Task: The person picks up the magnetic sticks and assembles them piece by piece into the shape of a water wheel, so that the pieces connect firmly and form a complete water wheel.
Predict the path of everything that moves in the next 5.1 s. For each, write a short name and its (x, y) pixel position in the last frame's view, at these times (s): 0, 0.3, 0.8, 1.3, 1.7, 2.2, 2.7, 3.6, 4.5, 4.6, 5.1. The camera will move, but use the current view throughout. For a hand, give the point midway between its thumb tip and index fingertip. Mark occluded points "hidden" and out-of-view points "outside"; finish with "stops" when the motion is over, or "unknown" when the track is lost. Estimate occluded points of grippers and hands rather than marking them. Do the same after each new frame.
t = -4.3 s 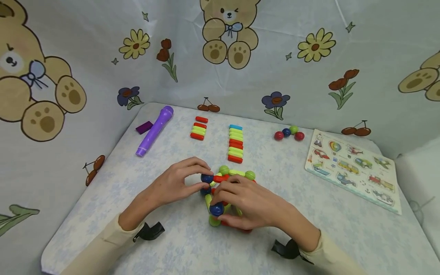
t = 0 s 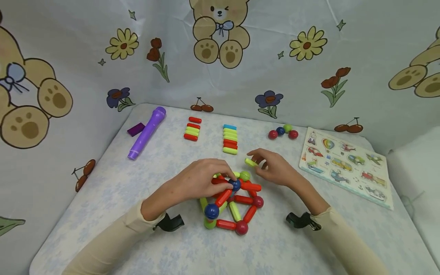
lime green magnetic stick: (251, 163) (264, 183) (262, 195) stops
red magnetic ball: (273, 134) (273, 134) (273, 134) (273, 134) (272, 136) (270, 140) (272, 164) (268, 190) stops
left hand: (236, 186) (236, 186) (236, 187) (236, 188) (236, 188) (235, 188) (236, 187) (236, 187) (216, 159) (206, 148) (196, 143)
right hand: (254, 163) (264, 186) (263, 201) (273, 172) (277, 135) (272, 141) (275, 166) (267, 194) (263, 193) (266, 193) (269, 193)

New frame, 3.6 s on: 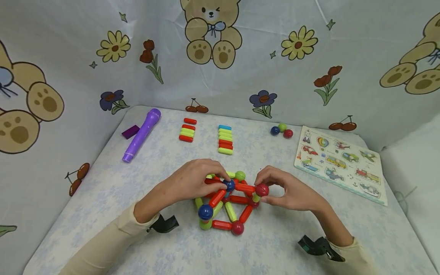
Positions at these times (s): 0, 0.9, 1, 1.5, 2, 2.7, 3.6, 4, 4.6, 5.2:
red magnetic stick: (186, 138) (186, 138) (186, 138) (185, 141) (201, 150) (239, 202) (235, 200) stops
lime green magnetic stick: (225, 151) (225, 151) (225, 151) (225, 151) (225, 151) (225, 151) (225, 151) (227, 155) (262, 154) (252, 217)
left hand: (230, 187) (210, 159) (200, 148) (191, 144) (206, 155) (242, 205) (228, 192) (209, 184) (203, 187) (203, 187)
right hand: (261, 193) (258, 192) (260, 193) (263, 193) (263, 192) (263, 191) (232, 151) (230, 157) (264, 156) (253, 221)

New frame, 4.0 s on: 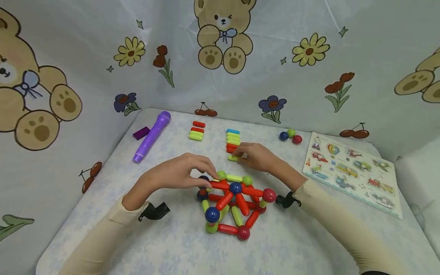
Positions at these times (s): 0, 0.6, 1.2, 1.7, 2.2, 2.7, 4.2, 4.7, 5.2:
lime green magnetic stick: (234, 158) (270, 159) (259, 222) (247, 225) (245, 229) stops
red magnetic ball: (297, 139) (297, 139) (297, 139) (297, 139) (297, 139) (296, 139) (253, 220) (250, 223) (250, 224)
left hand: (217, 187) (211, 190) (211, 190) (211, 190) (211, 191) (210, 192) (237, 206) (239, 211) (212, 162)
right hand: (238, 161) (272, 160) (260, 226) (247, 231) (284, 195) (299, 139) (258, 226) (253, 229) (269, 198)

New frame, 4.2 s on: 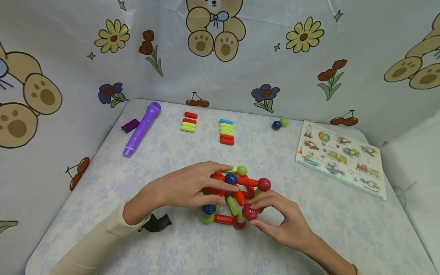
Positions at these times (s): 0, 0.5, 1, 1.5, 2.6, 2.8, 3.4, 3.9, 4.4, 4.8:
lime green magnetic stick: (188, 129) (188, 129) (188, 129) (188, 129) (185, 135) (187, 136) (204, 190) (204, 197) (203, 197) (203, 192)
left hand: (233, 199) (235, 204) (206, 155) (194, 132) (190, 136) (192, 137) (204, 192) (205, 196) (206, 198) (202, 157)
right hand: (254, 217) (250, 221) (265, 189) stops

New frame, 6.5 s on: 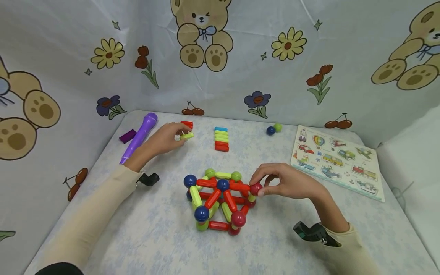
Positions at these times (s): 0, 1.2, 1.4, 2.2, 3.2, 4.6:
red magnetic ball: (256, 189) (256, 188) (256, 188) (261, 190) (265, 190) hidden
lime green magnetic stick: (186, 136) (220, 219) (221, 216) stops
red magnetic stick: (188, 127) (188, 127) (188, 127) (187, 126) (197, 130) (251, 214)
left hand: (191, 137) (227, 223) (226, 220) (191, 128) (201, 134) (251, 213)

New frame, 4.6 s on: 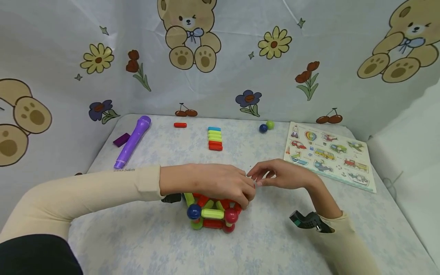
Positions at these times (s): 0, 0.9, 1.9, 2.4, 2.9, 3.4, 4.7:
magnetic stick and ball wheel structure: (214, 204) (214, 197) (215, 191) (215, 179) (217, 164) (217, 166) (215, 185)
red magnetic stick: (238, 207) (222, 185) (222, 185) (222, 185) (222, 185) (222, 185) hidden
left hand: (242, 209) (187, 174) (196, 186) (196, 175) (195, 162) (194, 163) (189, 182)
right hand: (256, 182) (249, 191) (238, 189) (238, 177) (243, 167) (245, 166) (244, 186)

